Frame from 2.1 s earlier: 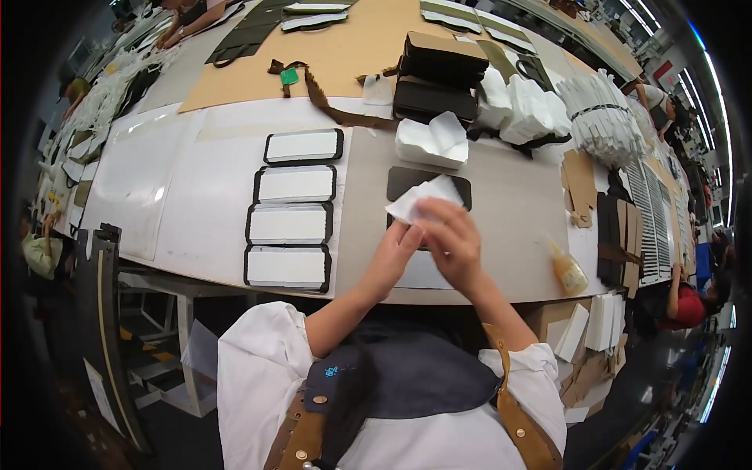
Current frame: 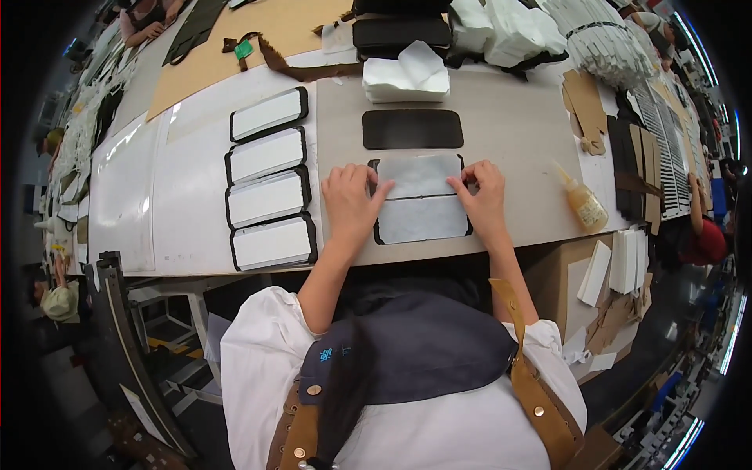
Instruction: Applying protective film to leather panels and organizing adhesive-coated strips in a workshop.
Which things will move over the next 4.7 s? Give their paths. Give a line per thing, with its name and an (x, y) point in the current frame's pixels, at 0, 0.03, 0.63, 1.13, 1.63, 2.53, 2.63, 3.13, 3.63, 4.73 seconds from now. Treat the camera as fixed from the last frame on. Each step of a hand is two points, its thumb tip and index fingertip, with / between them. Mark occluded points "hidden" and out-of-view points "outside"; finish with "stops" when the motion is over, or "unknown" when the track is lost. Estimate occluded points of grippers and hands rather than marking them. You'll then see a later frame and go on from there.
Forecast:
thin white film sheet: (418, 176) (418, 176) (414, 177) (420, 178) (448, 174) stops
stack of white strips: (593, 274) (593, 274) (593, 274) (593, 274) (593, 274) (587, 267) (589, 268) (528, 215) (448, 175) (412, 154)
left hand: (389, 186)/(374, 182) (389, 185)/(373, 180) (381, 180)/(368, 163) (423, 215)/(405, 164) (375, 201)/(350, 161) (364, 192)/(362, 168) (363, 191)/(361, 167) (496, 220)/(502, 194) (462, 168)/(460, 158) (413, 133)/(417, 127)
right hand: (451, 179)/(466, 180) (451, 179)/(466, 179) (459, 173)/(468, 170) (421, 214)/(432, 161) (529, 211)/(560, 188) (587, 269)/(594, 275) (590, 270)/(594, 274) (532, 233)/(531, 213) (467, 192)/(461, 178) (479, 125)/(493, 124)

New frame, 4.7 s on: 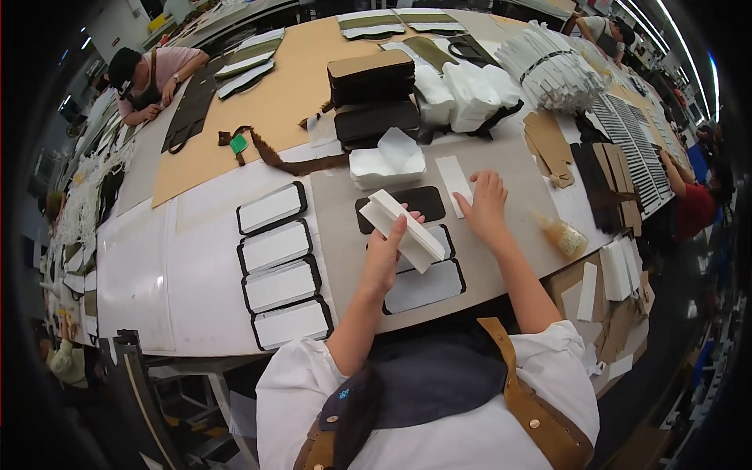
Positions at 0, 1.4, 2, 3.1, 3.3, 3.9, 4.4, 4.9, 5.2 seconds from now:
stack of white strips: (403, 230) (411, 234) (424, 245) (427, 258) (421, 257) (440, 257) (445, 260) (438, 265) (436, 266)
left hand: (401, 212)/(403, 205) (417, 220)/(415, 209) (427, 233)/(424, 220) (427, 244)/(426, 230) (420, 243)/(420, 230) (439, 241)/(441, 233) (444, 249)/(440, 235) (442, 251)/(438, 238) (439, 253)/(436, 242)
right hand: (457, 191)/(469, 187) (488, 178)/(498, 178) (437, 255)/(445, 242) (500, 178)/(510, 170) (520, 215)/(533, 194) (485, 251)/(492, 226) (465, 272)/(462, 254) (521, 167)/(525, 172) (515, 173)/(519, 175)

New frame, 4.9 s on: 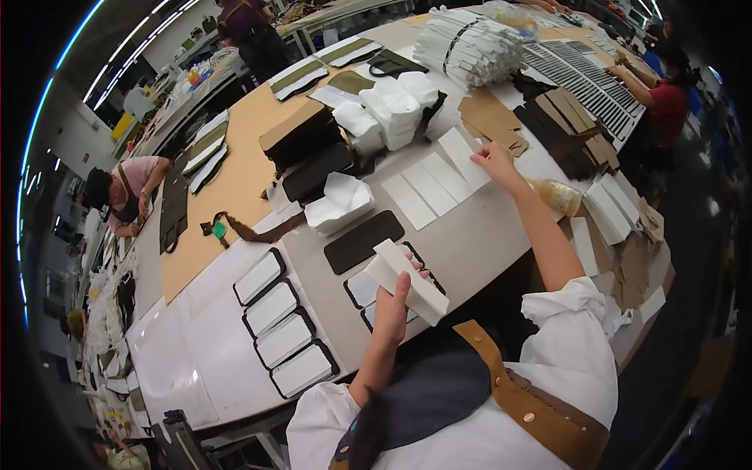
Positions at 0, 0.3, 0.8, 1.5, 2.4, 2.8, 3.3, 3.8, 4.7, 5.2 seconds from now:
stack of white strips: (408, 282) (407, 283) (403, 278) (399, 281) (407, 285) (408, 289) (412, 287) (414, 287) (415, 297) (415, 291)
white rectangular strip: hidden hidden hidden (419, 258) (446, 250) stops
white rectangular strip: hidden hidden hidden hidden hidden (426, 267) (472, 239) stops
left hand: (406, 268)/(406, 256) (404, 271)/(406, 260) (401, 267)/(402, 255) (391, 266)/(397, 256) (406, 274)/(407, 261) (411, 273)/(409, 262) (416, 275)/(415, 262) (418, 275)/(419, 264) (401, 271)/(429, 271) (398, 268)/(422, 264)
right hand: (471, 156)/(477, 158) (470, 163)/(477, 163) (426, 217)/(434, 198) (423, 258)/(430, 251) (427, 285)/(437, 266) (442, 271)/(449, 264) (483, 235)/(489, 235) (482, 238)/(489, 233) (502, 223)/(510, 223) (460, 256)/(470, 236)

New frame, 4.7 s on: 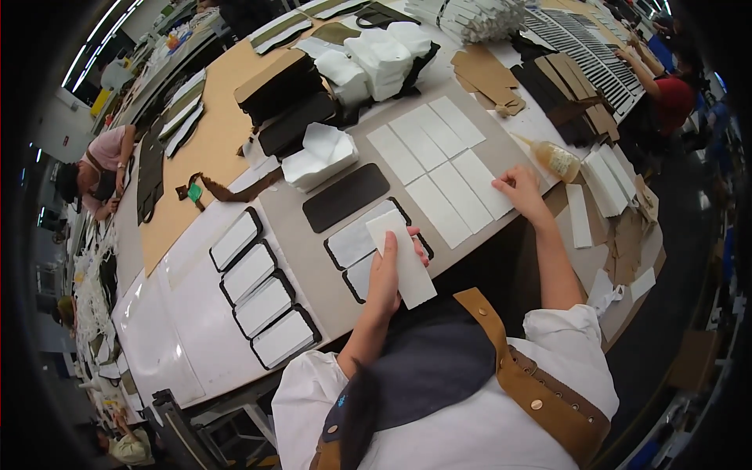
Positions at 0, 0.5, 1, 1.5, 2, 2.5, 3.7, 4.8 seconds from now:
stack of white strips: (401, 258) (400, 252) (411, 246) (407, 243) (415, 240) (410, 240) (407, 242) hidden
white rectangular strip: hidden hidden hidden hidden hidden (507, 163) (491, 163) (499, 173)
left hand: (386, 229)/(417, 230) (383, 226)/(409, 222) (406, 229)/(407, 220) (416, 233)/(406, 216) (425, 243)/(416, 213) (421, 241)/(411, 214) (420, 242)/(409, 219) (419, 278)/(423, 266)
right hand: (494, 183)/(502, 183) (449, 215)/(461, 194) (422, 257)/(421, 236) (421, 268)/(416, 241) (433, 258)/(420, 238) (520, 162)/(523, 165) (487, 181)/(496, 165) (572, 151)/(572, 158)

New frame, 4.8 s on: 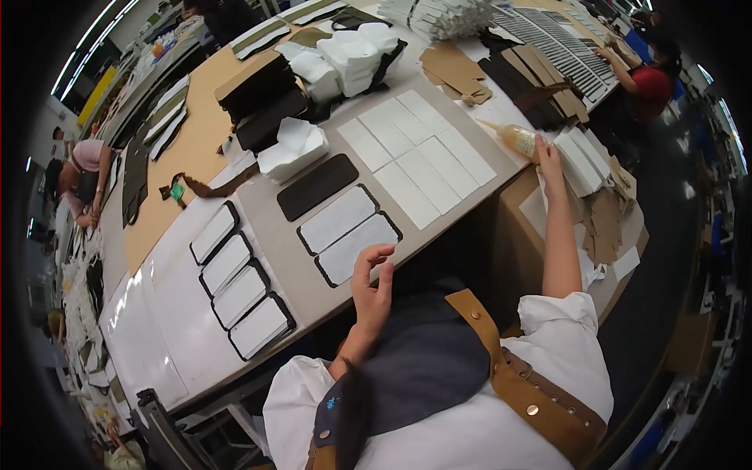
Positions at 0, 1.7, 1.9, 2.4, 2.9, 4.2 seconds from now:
glue bottle with nozzle: (519, 141) (418, 119) (415, 120) (414, 120) (421, 126) (448, 114)
left hand: (387, 260)/(391, 249) (378, 284)/(383, 278) (380, 285)/(384, 280) (383, 286)/(387, 282) (382, 286)/(386, 282) (374, 286)/(382, 282)
right hand: (538, 134)/(540, 143) (419, 103)/(418, 97) (411, 103)/(414, 97) (410, 104)/(414, 95) (418, 109)/(418, 100) (452, 95)/(445, 91)

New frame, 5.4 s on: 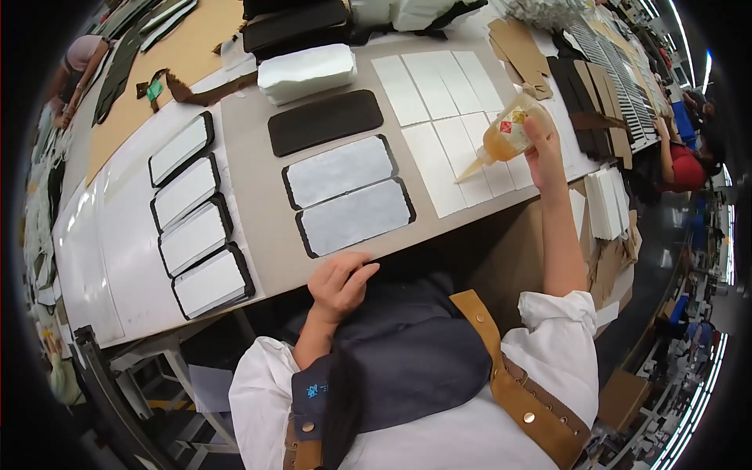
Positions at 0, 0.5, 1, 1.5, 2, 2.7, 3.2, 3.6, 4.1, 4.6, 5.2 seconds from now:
glue bottle with nozzle: (511, 135) (527, 115) (499, 89) (508, 119) (536, 148) (517, 89) (524, 110) (538, 141) (537, 103) (519, 90) (534, 125)
right hand: (528, 117)/(521, 102) (559, 105)/(537, 92) (516, 73)/(508, 67) (527, 98)/(518, 90) (565, 134)/(538, 118) (539, 75)/(526, 70) (548, 92)/(533, 82) (563, 125)/(544, 113) (568, 94)/(549, 85) (543, 78)/(530, 71) (559, 107)/(542, 97)

